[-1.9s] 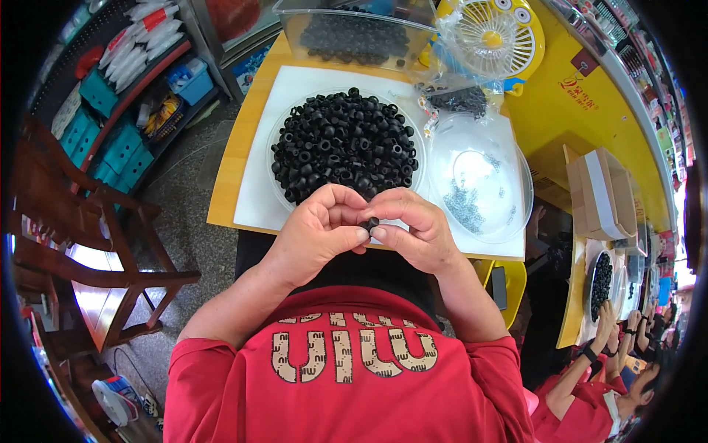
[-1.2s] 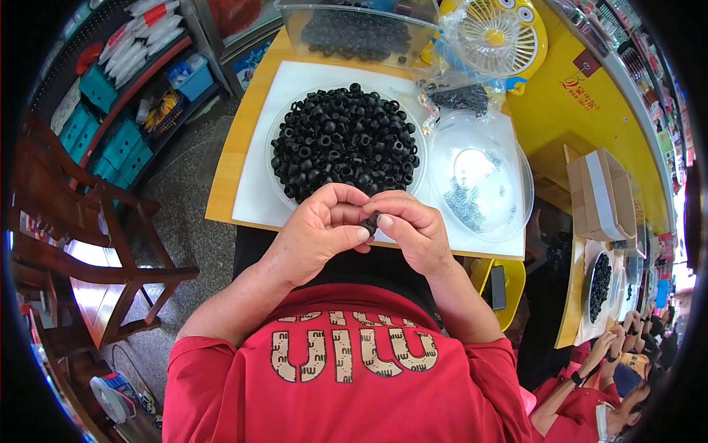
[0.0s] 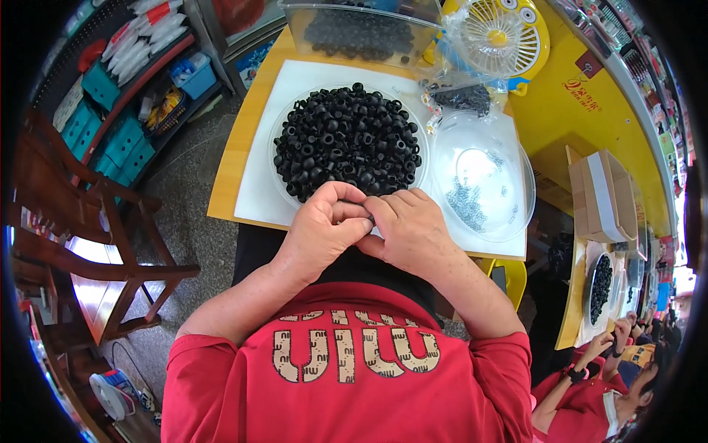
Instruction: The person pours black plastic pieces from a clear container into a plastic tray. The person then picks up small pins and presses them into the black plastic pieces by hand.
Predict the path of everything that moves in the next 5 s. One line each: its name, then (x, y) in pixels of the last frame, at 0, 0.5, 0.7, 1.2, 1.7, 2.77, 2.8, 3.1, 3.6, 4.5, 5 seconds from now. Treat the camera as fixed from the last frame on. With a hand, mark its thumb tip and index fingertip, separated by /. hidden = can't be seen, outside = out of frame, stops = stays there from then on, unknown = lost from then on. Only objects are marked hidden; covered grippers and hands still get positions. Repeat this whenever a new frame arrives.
black plastic bead piece: (372, 220) (373, 221) (373, 222) (367, 221) (368, 226) (372, 113) (372, 109) (372, 77) (361, 75) (340, 73) hidden
left hand: (369, 215)/(365, 193) (372, 228)/(374, 225) (375, 228)/(378, 227) (370, 226)/(372, 225) (370, 230)/(371, 227) (380, 61)/(367, 54) (376, 114)/(364, 106) (347, 198)/(352, 178) (361, 80)/(358, 76) (339, 77)/(349, 67) (350, 84)/(352, 85)
right hand: (369, 235)/(373, 202) (370, 236)/(386, 217) (365, 240)/(391, 224) (360, 239)/(385, 224) (368, 237)/(383, 218) (472, 191)/(478, 189) (481, 192)/(485, 192) (472, 188)/(472, 182) (463, 184)/(463, 180) (468, 189)/(468, 184) (468, 191)/(468, 187)

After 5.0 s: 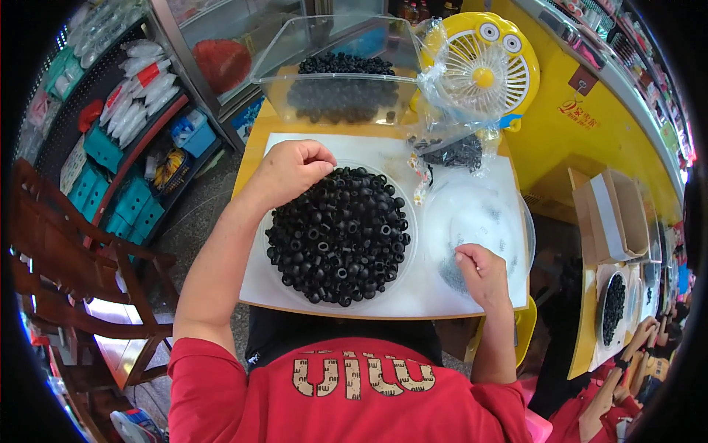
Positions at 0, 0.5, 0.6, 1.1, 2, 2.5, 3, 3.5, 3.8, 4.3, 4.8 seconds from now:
small metal pin: hidden hidden hidden hidden hidden hidden hidden hidden hidden (462, 239) (361, 304)
left hand: (331, 167)/(335, 165) (322, 166)/(327, 158) (323, 181)/(330, 174) (323, 176)/(327, 170) (326, 179)/(333, 171) (294, 167)/(302, 155) (325, 205)/(328, 197) (336, 181)/(334, 169) (301, 231)/(309, 221) (333, 289)/(344, 273) (340, 294)/(346, 279)
right hand: (463, 255)/(463, 249) (462, 258)/(461, 252) (462, 258)/(462, 253) (463, 260)/(462, 254) (462, 258)/(461, 253) (462, 258)/(461, 253) (462, 255)/(461, 250) (460, 251)/(459, 246) (452, 261)/(447, 255) (469, 247)/(467, 237) (373, 307)/(371, 299)

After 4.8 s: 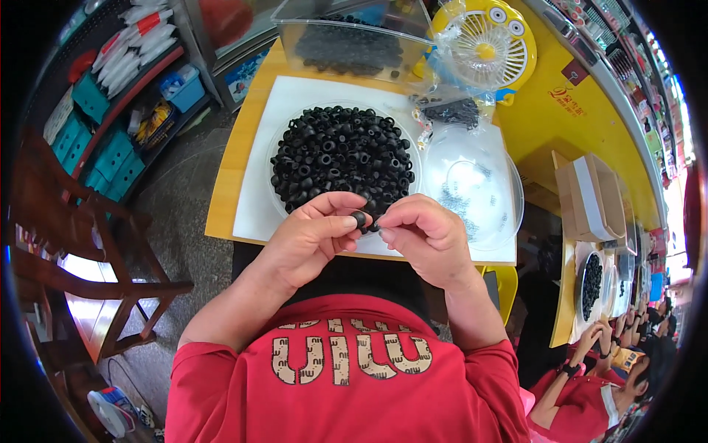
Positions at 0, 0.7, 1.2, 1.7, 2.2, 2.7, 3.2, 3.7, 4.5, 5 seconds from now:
black plastic bead piece: (358, 219) (368, 259) (331, 257) (318, 232) (347, 234) (360, 242) (359, 243) (357, 245) (368, 241) (364, 242)
left hand: (353, 217)/(358, 203) (364, 254)/(372, 246) (327, 248)/(337, 242) (315, 229)/(321, 216) (344, 232)/(345, 219) (362, 240)/(356, 218) (363, 242)/(360, 218) (358, 241)/(355, 217) (369, 242)/(376, 240) (370, 248)/(368, 251)
right hand: (388, 230)/(388, 219) (374, 262)/(377, 235) (353, 201)/(337, 192) (348, 189)/(343, 179) (364, 223)/(362, 220) (371, 224)/(373, 228) (366, 229)/(373, 228) (364, 234)/(367, 227) (367, 248)/(379, 229) (365, 256)/(382, 242)

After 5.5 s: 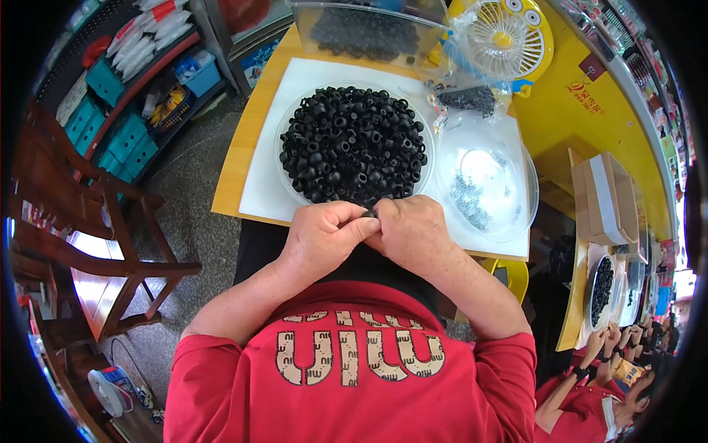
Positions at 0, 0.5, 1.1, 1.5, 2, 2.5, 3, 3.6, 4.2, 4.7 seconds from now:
black plastic bead piece: hidden hidden hidden hidden (359, 167) (376, 186) (386, 211) (352, 232) (342, 215) (345, 205)
small metal pin: hidden hidden hidden hidden hidden (473, 173) (391, 208) hidden hidden hidden
left hand: (376, 221)/(371, 220) (374, 163)/(365, 166) (334, 141)/(336, 128) (341, 140)/(351, 126) (354, 168)/(364, 150) (372, 187)/(380, 171) (389, 208)/(392, 185) (354, 227)/(359, 221) (344, 212)/(350, 204) (346, 204)/(351, 194)
right hand: (370, 228)/(390, 221) (408, 226)/(419, 209) (497, 193)/(497, 189) (467, 174)/(463, 168) (472, 179)/(470, 173) (482, 175)/(477, 171) (403, 210)/(405, 200) (388, 160)/(384, 148) (379, 146)/(376, 141) (375, 151)/(371, 141)

